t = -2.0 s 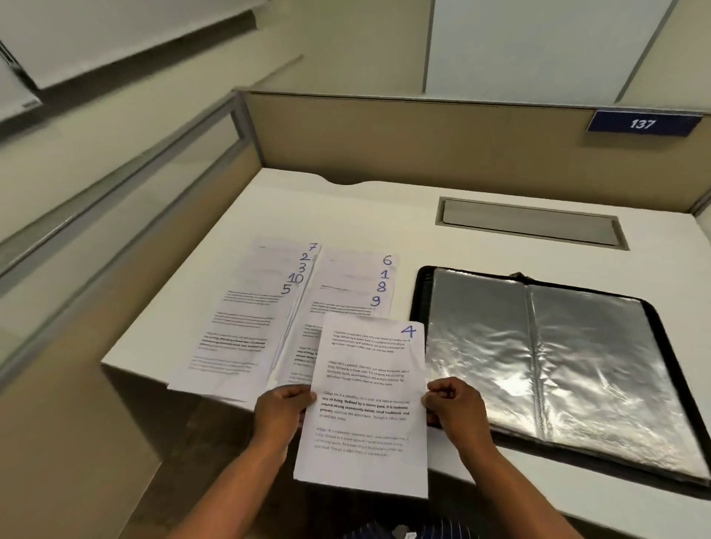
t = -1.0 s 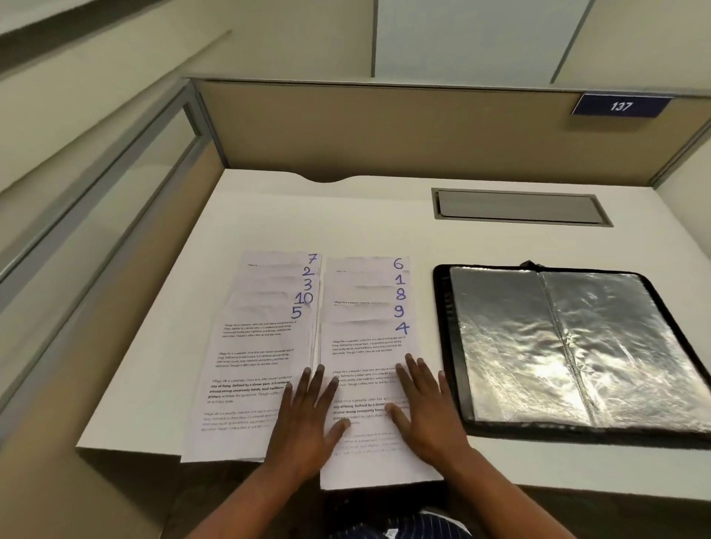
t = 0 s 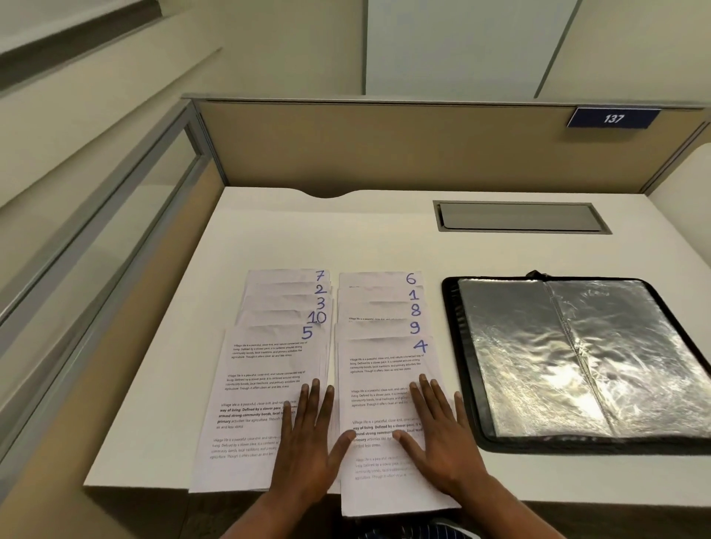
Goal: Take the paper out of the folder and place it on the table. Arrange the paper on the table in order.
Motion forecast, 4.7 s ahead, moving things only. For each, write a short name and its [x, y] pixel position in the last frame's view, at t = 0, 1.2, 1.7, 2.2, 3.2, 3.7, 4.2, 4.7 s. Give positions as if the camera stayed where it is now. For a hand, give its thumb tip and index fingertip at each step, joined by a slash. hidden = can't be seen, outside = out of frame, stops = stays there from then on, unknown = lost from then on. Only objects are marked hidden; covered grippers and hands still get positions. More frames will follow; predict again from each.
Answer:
printed sheet numbered 1: [380, 293] [380, 293] [394, 290] [409, 285] [410, 204] [339, 207] [269, 226] [263, 227]
left hand: [349, 432]/[326, 388] [393, 327]/[374, 283] [394, 334]/[375, 290] [395, 344]/[377, 304] [369, 204]/[365, 206] [292, 223]/[286, 228] [227, 224]/[221, 230] [224, 215]/[220, 220]
right hand: [399, 430]/[416, 382] [428, 287]/[426, 279] [433, 286]/[425, 284] [453, 258]/[448, 256] [469, 204]/[467, 200] [381, 203]/[386, 199] [304, 220]/[305, 214] [282, 223]/[292, 214]

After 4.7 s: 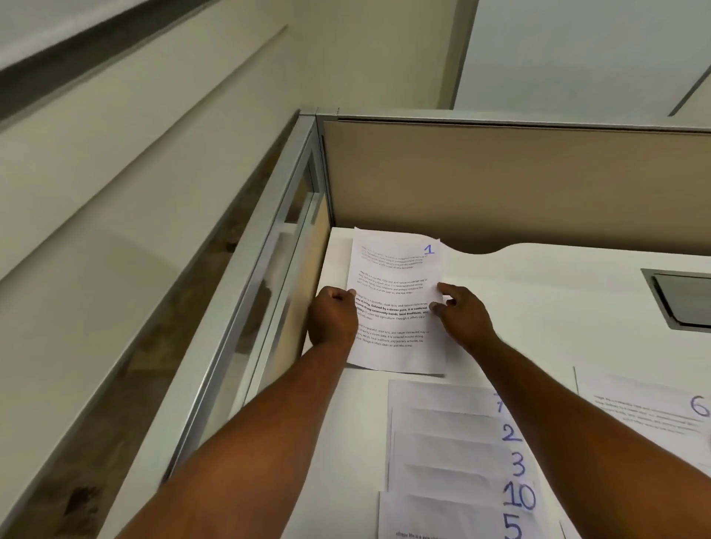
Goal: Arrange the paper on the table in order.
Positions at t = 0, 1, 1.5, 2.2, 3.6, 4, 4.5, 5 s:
printed sheet numbered 1: [394, 301] [369, 286] stops
printed sheet numbered 2: [453, 426] [453, 426] [453, 426] [453, 426] [454, 427] [462, 428] [483, 433] [501, 398]
left hand: [351, 291]/[343, 296] [377, 326]/[345, 292] [504, 416]/[453, 354] outside [435, 470]/[404, 399] [412, 422]/[401, 424] [425, 433]/[424, 432] [439, 375]/[440, 368]
right hand: [430, 303]/[438, 286] [398, 322]/[419, 285] [521, 417]/[541, 363] outside [535, 442]/[528, 439] [561, 449]/[558, 448] [583, 452]/[590, 457] [602, 418]/[596, 418]

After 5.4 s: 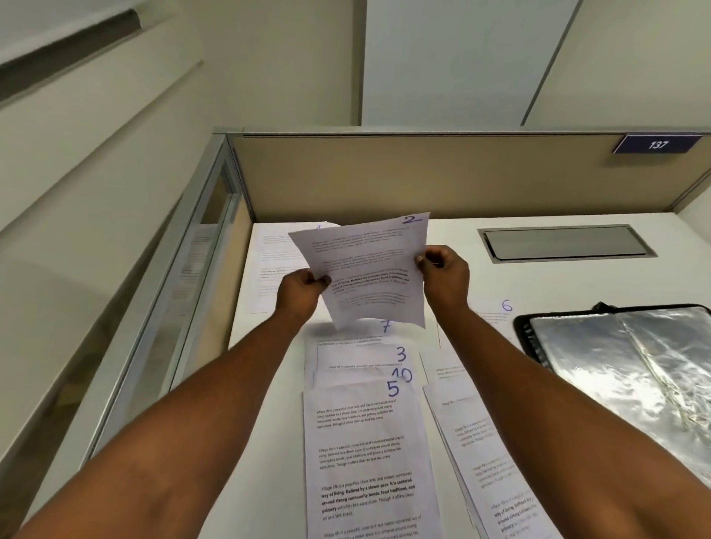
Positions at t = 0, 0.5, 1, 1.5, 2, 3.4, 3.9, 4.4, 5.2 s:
printed sheet numbered 3: [359, 356] [359, 356] [359, 356] [359, 356] [359, 356] [371, 359] [367, 353] [369, 334] [434, 256]
left hand: [328, 277]/[327, 278] [343, 260]/[337, 266] [334, 262]/[321, 254] [357, 288]/[347, 265] [356, 288]/[344, 263] [344, 357]/[330, 331] [320, 340]/[319, 336] [318, 323]/[316, 316] [387, 231]/[383, 231]
right hand: [421, 259]/[421, 255] [416, 260]/[416, 254] [409, 255]/[412, 249] [378, 275]/[381, 254] [376, 274]/[380, 252] [413, 350]/[406, 346] [415, 350]/[419, 345] [428, 309]/[428, 304] [486, 211]/[486, 205]

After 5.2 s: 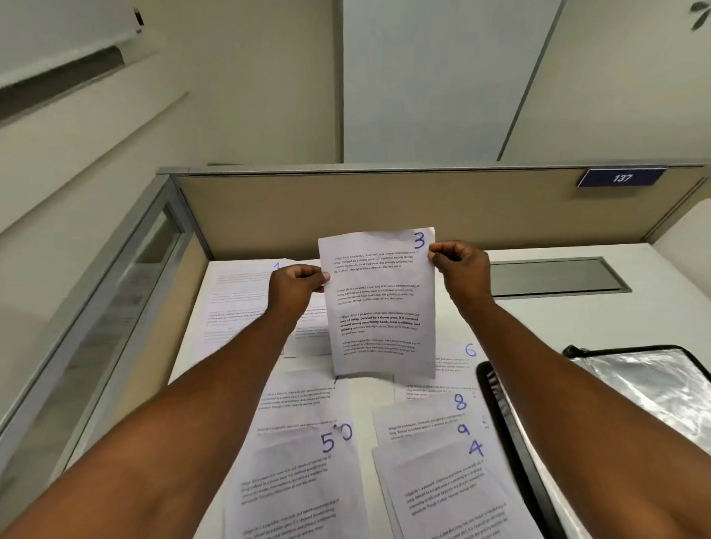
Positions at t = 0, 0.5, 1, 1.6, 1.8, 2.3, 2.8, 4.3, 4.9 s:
printed sheet numbered 3: [380, 303] [407, 290] [409, 297] stops
printed sheet numbered 4: [447, 495] [447, 495] [447, 495] [447, 495] [447, 495] [447, 495] [447, 495] [515, 423] [523, 359]
left hand: [330, 278]/[327, 276] [366, 263]/[363, 261] [374, 281]/[367, 266] [381, 300]/[375, 284] [378, 311]/[373, 294] [404, 396]/[392, 373] [432, 494]/[411, 441] [477, 402]/[475, 398] [490, 328]/[488, 330]
right hand: [434, 256]/[433, 250] [442, 259]/[440, 245] [435, 269]/[435, 255] [416, 291]/[423, 273] [423, 298]/[431, 281] [447, 359]/[449, 335] [471, 462]/[478, 423] [578, 367]/[576, 357] [572, 312]/[578, 309]

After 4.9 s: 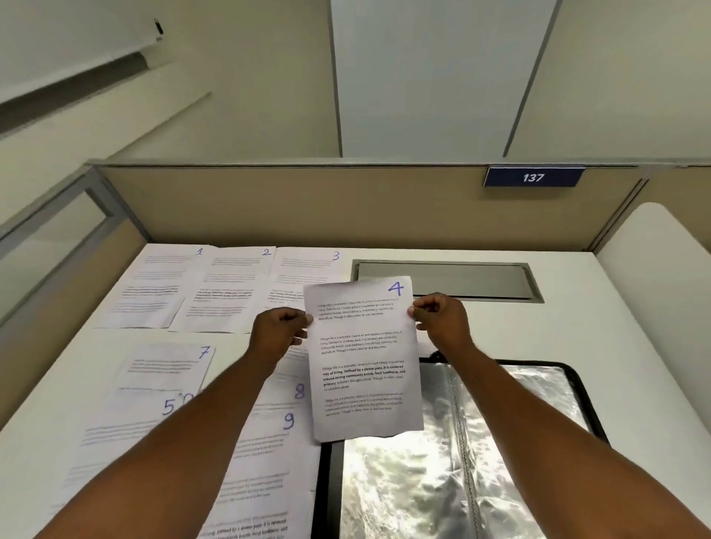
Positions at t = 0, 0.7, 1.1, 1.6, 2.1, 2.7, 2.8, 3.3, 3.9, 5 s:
printed sheet numbered 4: [363, 358] [390, 303] [385, 297] [379, 293] stops
printed sheet numbered 5: [117, 450] [117, 450] [117, 450] [117, 450] [117, 450] [117, 450] [117, 450] [117, 450] [117, 450] [80, 502]
left hand: [310, 321]/[307, 322] [346, 266]/[342, 267] [349, 265]/[345, 261] [367, 292]/[361, 274] [346, 312]/[336, 295] [316, 451]/[303, 413] [310, 465]/[295, 424] [253, 488]/[245, 441] [109, 448]/[102, 407] [72, 423]/[75, 397]
right hand: [412, 314]/[416, 311] [423, 262]/[425, 258] [420, 262]/[420, 258] [397, 288]/[408, 272] [394, 306]/[408, 286] [359, 425]/[373, 384] [350, 443]/[363, 397] [271, 476]/[296, 426] [126, 487]/[163, 434] [109, 498]/[153, 445]

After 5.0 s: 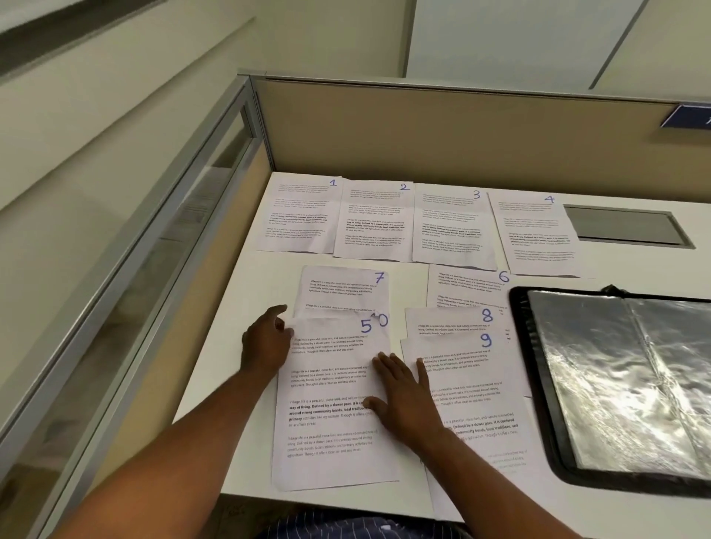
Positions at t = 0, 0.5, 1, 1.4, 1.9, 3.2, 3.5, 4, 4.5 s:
printed sheet numbered 5: [331, 398] [344, 389] [394, 358] [484, 358] [588, 380] [654, 246] [645, 238] [636, 236] [655, 232]
left hand: [290, 332]/[284, 310] [297, 323]/[299, 315] [352, 321]/[351, 311] [442, 337]/[435, 330] [539, 352]/[530, 340] [607, 233]/[608, 230] [600, 221]/[601, 220] [592, 221]/[588, 219] [622, 265]/[610, 252]
right hand: [365, 394]/[376, 354] [400, 354]/[403, 345] [444, 351]/[446, 349] [546, 367]/[549, 364] [668, 392]/[675, 389] [693, 242]/[694, 237] [681, 235]/[685, 230] [671, 234]/[670, 230] [678, 272]/[685, 251]

